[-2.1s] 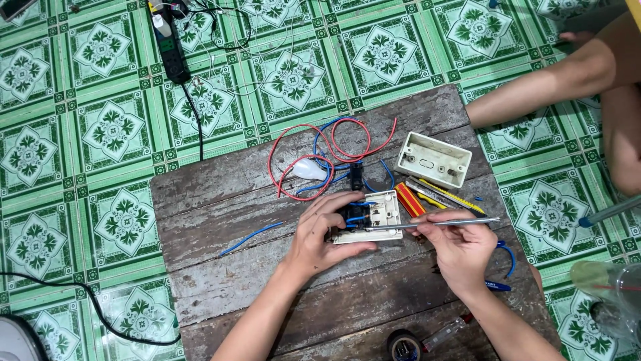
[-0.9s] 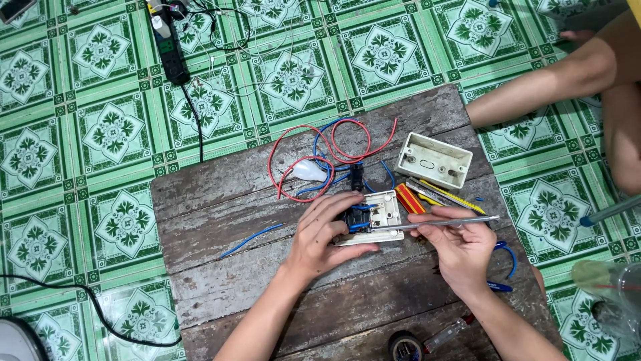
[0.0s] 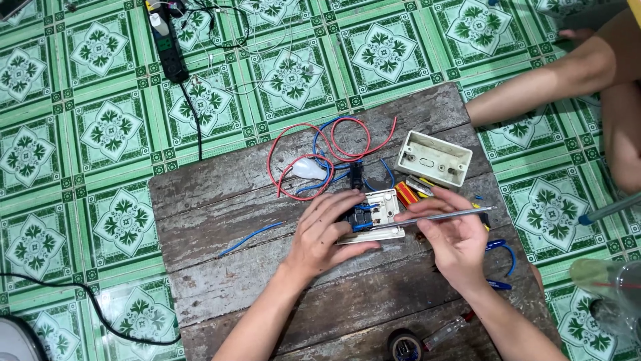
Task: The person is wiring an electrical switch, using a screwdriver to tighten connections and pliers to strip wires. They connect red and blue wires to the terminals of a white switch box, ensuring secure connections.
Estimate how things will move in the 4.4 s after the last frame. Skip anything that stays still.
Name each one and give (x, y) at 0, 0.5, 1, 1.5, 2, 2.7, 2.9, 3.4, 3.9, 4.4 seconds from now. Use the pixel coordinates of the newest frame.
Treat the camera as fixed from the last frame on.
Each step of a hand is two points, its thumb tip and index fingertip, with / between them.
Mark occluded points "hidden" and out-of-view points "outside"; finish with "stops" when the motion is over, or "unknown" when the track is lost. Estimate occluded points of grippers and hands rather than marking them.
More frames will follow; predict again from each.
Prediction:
metal screwdriver shaft: (429, 218) (428, 213) (431, 215) (433, 225) (399, 237) (390, 236) (389, 237) (390, 238) (388, 233) (389, 232)
left hand: (379, 245)/(351, 233) (377, 240)/(348, 232) (376, 240)/(347, 232) (381, 250)/(373, 218) (369, 231)/(372, 230) (373, 248)/(371, 234) (373, 243)/(372, 229) (382, 241)/(380, 237) (380, 247)/(383, 234) (380, 238)/(384, 226)
right hand: (420, 223)/(434, 191) (420, 222)/(441, 181) (422, 218)/(429, 207) (419, 231)/(421, 212) (385, 241)/(392, 237) (381, 245)/(391, 237) (380, 246)/(389, 237) (381, 246)/(386, 236) (381, 245)/(385, 229) (380, 244)/(386, 228)

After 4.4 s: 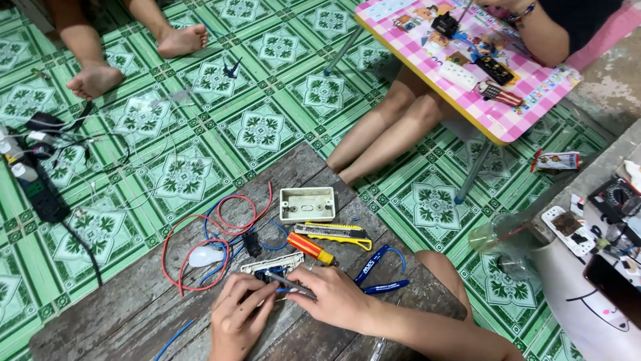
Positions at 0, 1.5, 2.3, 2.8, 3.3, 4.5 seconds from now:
white switch plate with blue wires: (273, 273) (265, 275) (267, 275) (262, 278) stops
metal screwdriver shaft: (290, 284) (324, 246) (309, 259) (317, 244) (316, 247) (295, 278)
bunch of coiled red and blue wires: (213, 239) (213, 239) (213, 239) (211, 237) (195, 307) (175, 319)
small white plastic piece: (205, 257) (205, 257) (205, 257) hidden hidden (154, 343)
left hand: (276, 293)/(275, 281) (254, 283)/(257, 280) (257, 291)/(258, 280) (234, 231)/(234, 209) (210, 324)/(185, 301) (224, 331)/(212, 303)
right hand: (287, 298)/(287, 281) (330, 253)/(324, 246) (302, 259)/(291, 260) (315, 264)/(301, 263) (341, 265)/(311, 256) (296, 281)/(290, 272)

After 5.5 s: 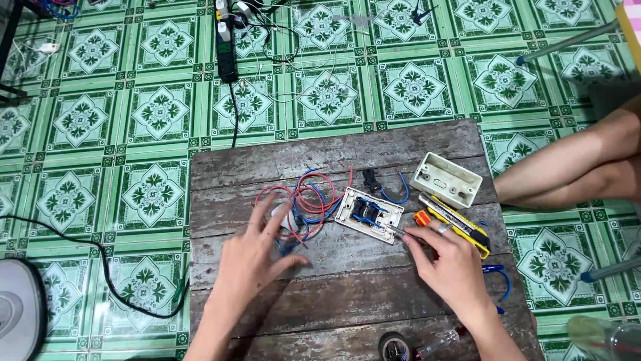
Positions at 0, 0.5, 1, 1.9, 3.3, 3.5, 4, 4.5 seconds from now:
white switch plate with blue wires: (369, 215) (371, 217) (371, 215) (367, 213) (378, 211) (380, 213) (382, 210) (383, 208)
metal screwdriver shaft: (411, 237) (401, 237) (395, 233) (400, 234) (426, 236) (422, 236) (433, 235) (433, 235)
left hand: (309, 259)/(286, 200) (369, 239)/(383, 203) (355, 223)/(368, 215) (280, 249)/(291, 231) (377, 217)/(379, 215) (378, 218)/(377, 216) (380, 221)/(382, 214) (383, 222)/(387, 214)
right hand: (407, 241)/(407, 229) (401, 240)/(400, 230) (394, 238)/(392, 228) (394, 239)/(391, 229) (406, 233)/(404, 224) stops

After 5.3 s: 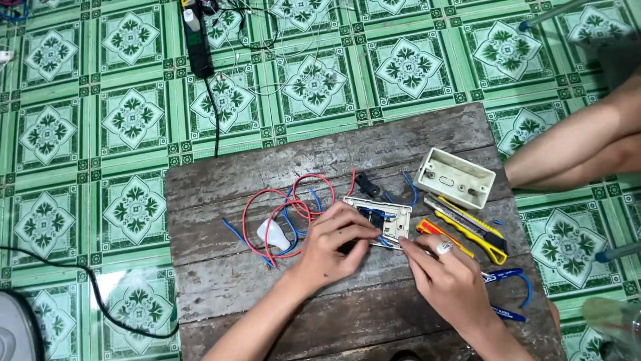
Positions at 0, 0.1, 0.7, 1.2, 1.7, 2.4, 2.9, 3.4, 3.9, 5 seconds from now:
metal screwdriver shaft: (411, 245) (411, 244) (422, 250) (425, 251) (423, 250) (420, 252) (441, 248) (438, 277) (438, 258) (417, 247)
left hand: (370, 234)/(380, 234) (370, 235)/(380, 235) (375, 239)/(381, 235) (376, 237)/(381, 233) (376, 235)/(382, 227) (375, 240)/(380, 235) (377, 240)/(377, 233) (378, 245)/(378, 230) (371, 240)/(383, 231) (371, 238)/(380, 234)
right hand: (410, 250)/(402, 240) (409, 249)/(403, 238) (411, 246)/(402, 239) (408, 246)/(402, 240) (408, 249)/(402, 239) (418, 247)/(396, 241) (434, 242)/(421, 233) (420, 256)/(424, 241) (398, 249)/(405, 248) (391, 242)/(386, 246)

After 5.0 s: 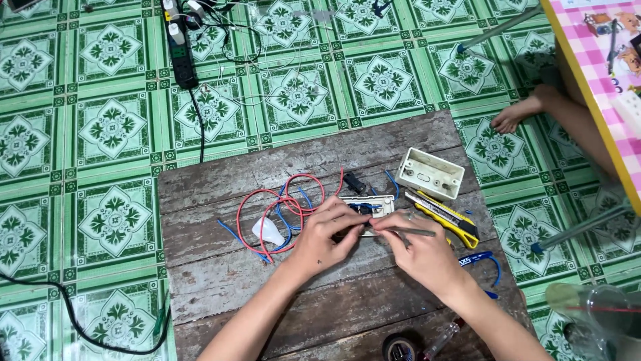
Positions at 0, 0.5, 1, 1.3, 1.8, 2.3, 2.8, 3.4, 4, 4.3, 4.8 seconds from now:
metal screwdriver shaft: (404, 230) (430, 194) (399, 195) (390, 194) (429, 206) (396, 226) (389, 220) (389, 213) (381, 209) stops
red and yellow screwdriver handle: (419, 222) (419, 222) (419, 222) (419, 222) (419, 222) (419, 222) (419, 222) (419, 222) (419, 222) (427, 230) (451, 202)
left hand: (362, 225)/(371, 221) (366, 224)/(370, 212) (364, 225)/(367, 219) (365, 225)/(367, 221) (365, 227)/(365, 222) (364, 226)/(364, 212) (364, 226)/(364, 212) (379, 224)/(379, 215) stops
right hand: (380, 228)/(376, 231) (403, 201)/(420, 186) (377, 210)/(382, 197) (373, 215)/(371, 206) (392, 214)/(394, 211) (375, 225)/(375, 228) (372, 224)/(370, 225) (369, 228)/(369, 217) (451, 247)/(465, 221) (440, 245)/(446, 231) (481, 212)/(488, 185)

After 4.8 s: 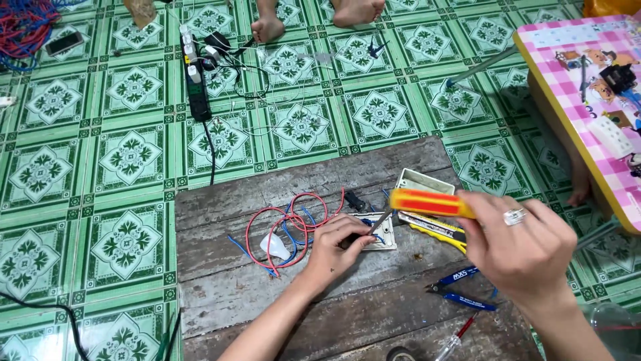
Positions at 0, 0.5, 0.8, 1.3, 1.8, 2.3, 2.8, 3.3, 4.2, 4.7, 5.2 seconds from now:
metal screwdriver shaft: (379, 223) (380, 223) (379, 223) (379, 227) (380, 225) (376, 231) (380, 225) (384, 225) (377, 231) (386, 230) (438, 218)
red and yellow screwdriver handle: (433, 204) (438, 208) (404, 213) (424, 216) (450, 212) (414, 220) (380, 292) stops
left hand: (376, 239)/(372, 231) (375, 240)/(372, 232) (375, 239)/(372, 232) (373, 238)/(371, 231) (373, 236)/(370, 230) (374, 238)/(372, 232) (374, 238)/(371, 231) (375, 241)/(370, 229) (371, 240)/(368, 223) (369, 244)/(366, 214) (373, 236)/(376, 225)
right hand: (463, 215)/(467, 193) (458, 211)/(461, 193) (437, 217)/(433, 204) (441, 227)/(436, 207) (456, 216)/(444, 208) (462, 225)/(447, 212) (402, 290)/(394, 276) (377, 243)/(377, 229) (373, 239)/(373, 236) (375, 239)/(379, 232) (420, 225)/(430, 219)

